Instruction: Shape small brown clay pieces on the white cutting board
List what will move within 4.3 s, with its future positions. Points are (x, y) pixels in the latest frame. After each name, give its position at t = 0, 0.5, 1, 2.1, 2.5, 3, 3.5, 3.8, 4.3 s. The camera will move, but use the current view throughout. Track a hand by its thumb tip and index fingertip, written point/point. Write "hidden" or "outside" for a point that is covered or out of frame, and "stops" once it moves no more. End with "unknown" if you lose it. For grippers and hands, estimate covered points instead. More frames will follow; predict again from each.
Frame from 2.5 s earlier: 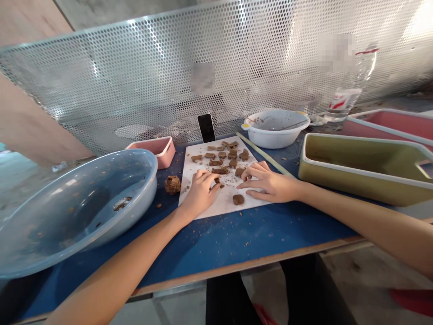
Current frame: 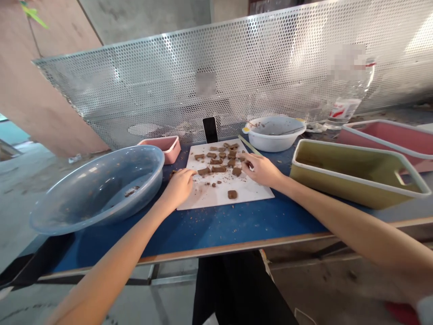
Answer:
large brown clay lump: (174, 174) (176, 171) (178, 169) (187, 181) (192, 184) stops
left hand: (191, 177)/(198, 175) (182, 176)/(184, 170) (183, 169)/(182, 159) (183, 169)/(188, 168) (192, 172)/(196, 169) (196, 176)/(197, 173) (197, 177)/(200, 174) (196, 176)/(199, 172) (192, 174)/(194, 169)
right hand: (244, 166)/(237, 159) (245, 163)/(238, 158) (245, 164)/(238, 159) (192, 190)/(200, 175) (192, 191)/(199, 182) (191, 196)/(195, 183) (191, 195)/(200, 193) stops

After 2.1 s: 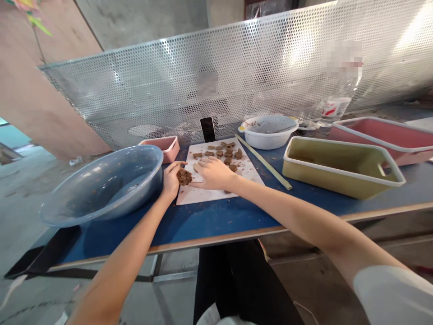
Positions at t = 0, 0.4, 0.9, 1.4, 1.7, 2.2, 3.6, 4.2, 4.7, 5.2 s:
large brown clay lump: (184, 177) (189, 179) (190, 183) (190, 183) (190, 183) (189, 181) hidden hidden hidden (171, 177)
small brown clay piece: hidden hidden hidden hidden hidden hidden hidden (180, 169) (185, 171) (201, 159)
left hand: (181, 166)/(186, 166) (189, 169)/(193, 166) (193, 172)/(194, 170) (193, 173)/(196, 170) (192, 172)/(196, 169) (188, 171)/(191, 166) (185, 169)/(184, 153) (182, 167)/(176, 152) (190, 166)/(176, 154) (196, 148)/(203, 153)
right hand: (189, 185)/(197, 171) (189, 187)/(196, 178) (188, 191)/(192, 179) (188, 190)/(197, 188) (189, 189)/(197, 188) (190, 188)/(198, 190) (206, 164)/(208, 165) (203, 171)/(200, 166) (202, 172)/(199, 168) (201, 173)/(198, 170)

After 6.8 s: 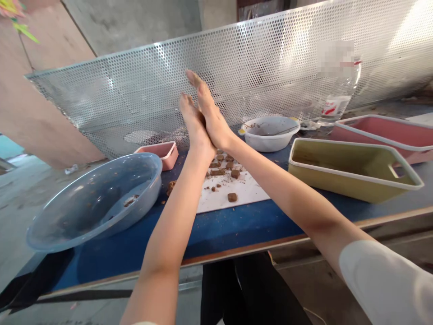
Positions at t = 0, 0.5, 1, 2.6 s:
small brown clay piece: (202, 120) (224, 123) (197, 115) (192, 118)
right hand: (183, 102)/(182, 70) (193, 97)/(209, 36) (197, 114)/(200, 112) (315, 153)/(308, 147)

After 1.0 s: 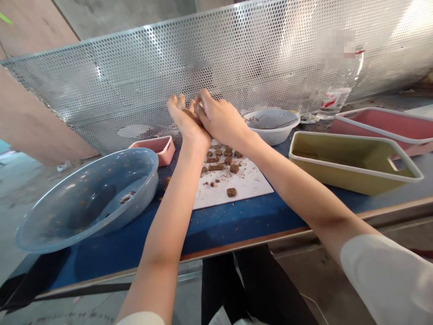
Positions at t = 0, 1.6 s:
right hand: (195, 107)/(197, 105) (316, 147)/(309, 140)

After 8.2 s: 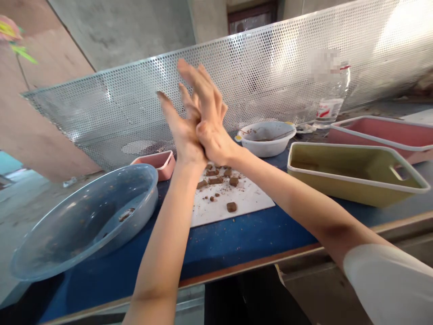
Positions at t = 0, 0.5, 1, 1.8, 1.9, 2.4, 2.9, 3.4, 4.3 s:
small brown clay piece: hidden hidden hidden (225, 141) (225, 154) (212, 182) (215, 181) (217, 180) (218, 176)

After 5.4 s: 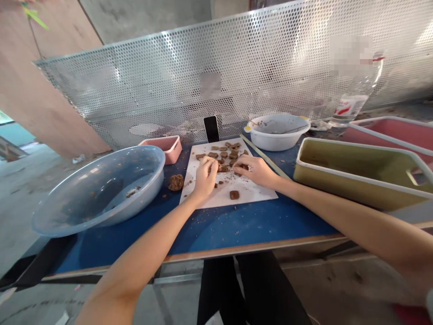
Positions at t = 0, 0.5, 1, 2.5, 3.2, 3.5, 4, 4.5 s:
small brown clay piece: hidden hidden hidden (221, 173) (222, 170) (221, 170) (232, 173) (231, 173)
left hand: (217, 160)/(217, 172) (217, 161)/(217, 172) (216, 161)/(217, 172) (224, 172)/(225, 174) (221, 171)/(224, 171) (220, 170)/(223, 170) (233, 170)/(233, 173) (234, 169)/(232, 174)

